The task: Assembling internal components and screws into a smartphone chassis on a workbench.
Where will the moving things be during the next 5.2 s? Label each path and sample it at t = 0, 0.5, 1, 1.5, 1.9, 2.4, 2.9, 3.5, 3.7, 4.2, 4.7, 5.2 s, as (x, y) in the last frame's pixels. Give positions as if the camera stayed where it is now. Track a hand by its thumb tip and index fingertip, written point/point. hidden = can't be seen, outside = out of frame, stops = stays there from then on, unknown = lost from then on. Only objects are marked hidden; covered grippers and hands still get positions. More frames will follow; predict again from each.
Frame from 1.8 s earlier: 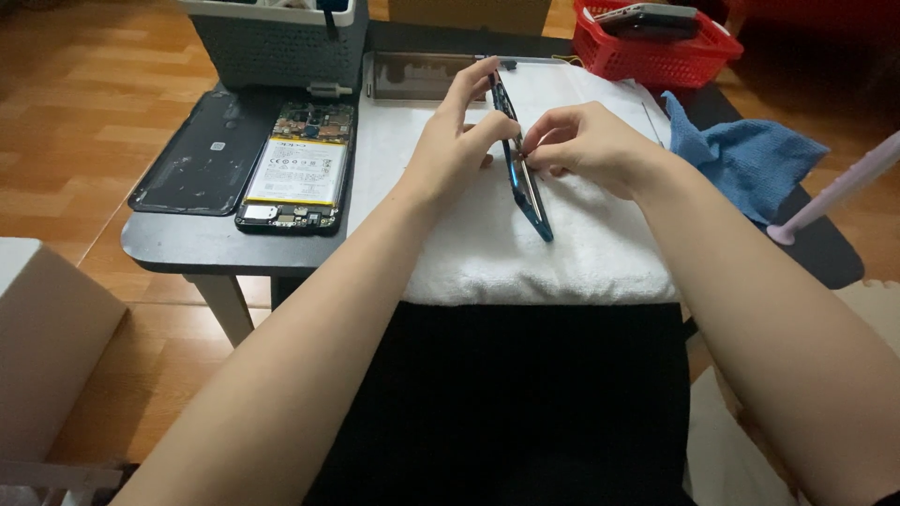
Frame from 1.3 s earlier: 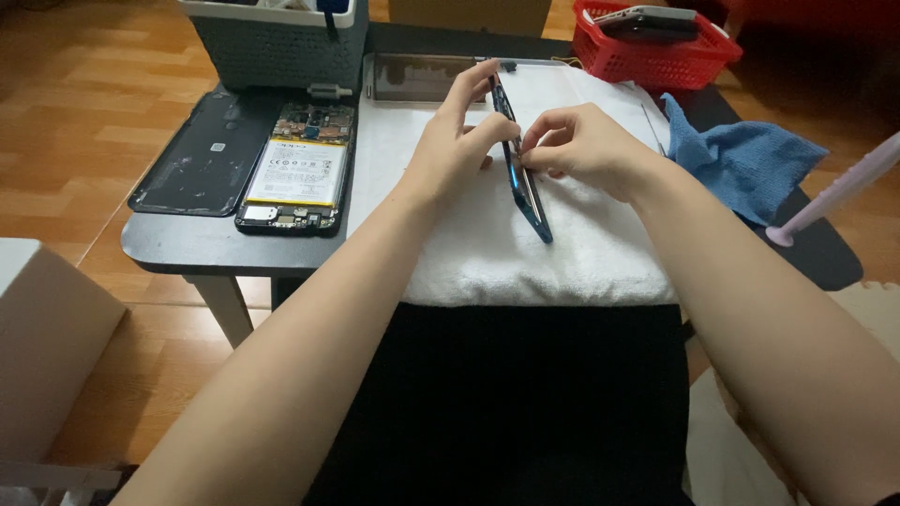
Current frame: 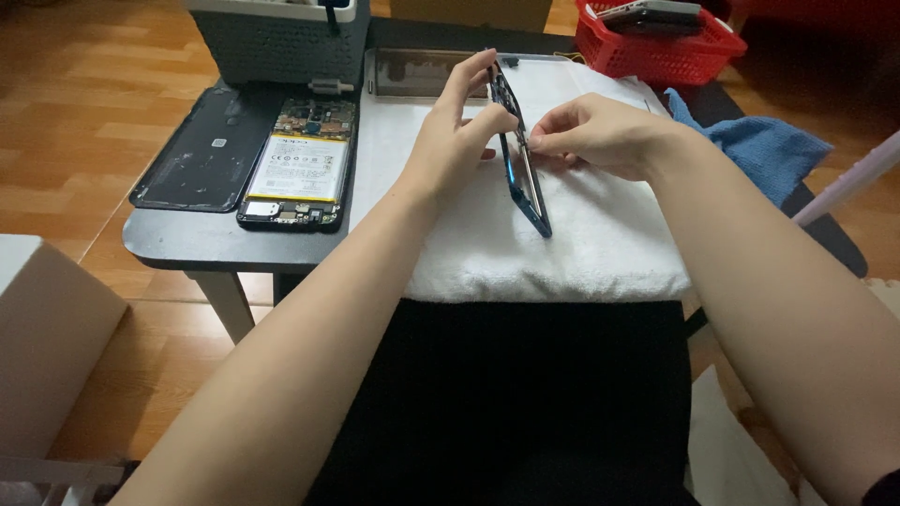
black and blue smartphone midframe: (519, 149) (519, 149) (509, 143) (558, 53) (524, 71) (511, 67) (525, 74) (513, 69) (527, 71) (527, 66) (522, 67) (528, 62)
left hand: (507, 118)/(498, 53) (504, 119)/(496, 53) (487, 114)/(484, 48) (500, 77)/(463, 36) (494, 115)/(498, 121) (496, 108)/(501, 96) (497, 112)/(506, 102) (490, 103)/(475, 78) (484, 101)/(449, 5) (520, 124)/(520, 142) (507, 151)/(520, 152) (507, 141)/(518, 140)
right hand: (527, 146)/(531, 159) (522, 153)/(532, 148) (521, 145)/(524, 173) (568, 93)/(552, 88) (527, 112)/(515, 124) (526, 115)/(516, 122) (529, 118)/(519, 122) (540, 115)/(527, 122) (538, 113)/(528, 121) (539, 107)/(535, 121) (531, 110)/(526, 109) (532, 122)/(542, 123)

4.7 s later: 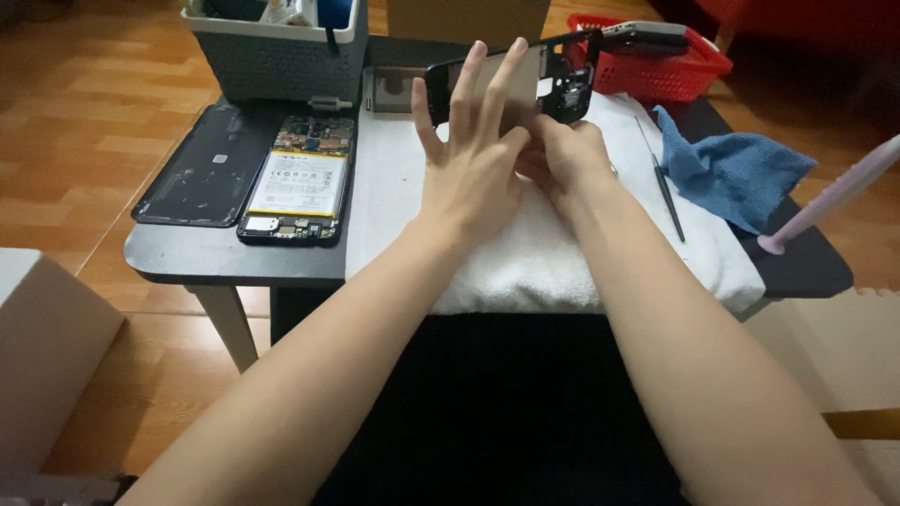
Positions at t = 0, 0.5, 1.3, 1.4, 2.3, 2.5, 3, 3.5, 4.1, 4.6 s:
black and blue smartphone midframe: (515, 86) (521, 81) (519, 81) (518, 82) (488, 90) (488, 94) (492, 104) (499, 107) (500, 96) (500, 92)
left hand: (501, 166)/(514, 168) (501, 157)/(511, 156) (516, 161)/(523, 154) (516, 163)/(524, 155) (508, 155)/(519, 154) (503, 153)/(518, 149) (506, 152)/(521, 142) (507, 141)/(524, 139) (490, 140)/(514, 145) (493, 149)/(508, 149)
right hand: (524, 127)/(520, 126) (525, 139)/(535, 140) (519, 135)/(526, 108) (521, 137)/(525, 103) (550, 104)/(541, 135) (545, 103)/(516, 131) (547, 100)/(524, 130) (556, 107)/(556, 127) (546, 120)/(546, 112) (546, 127)/(559, 116)

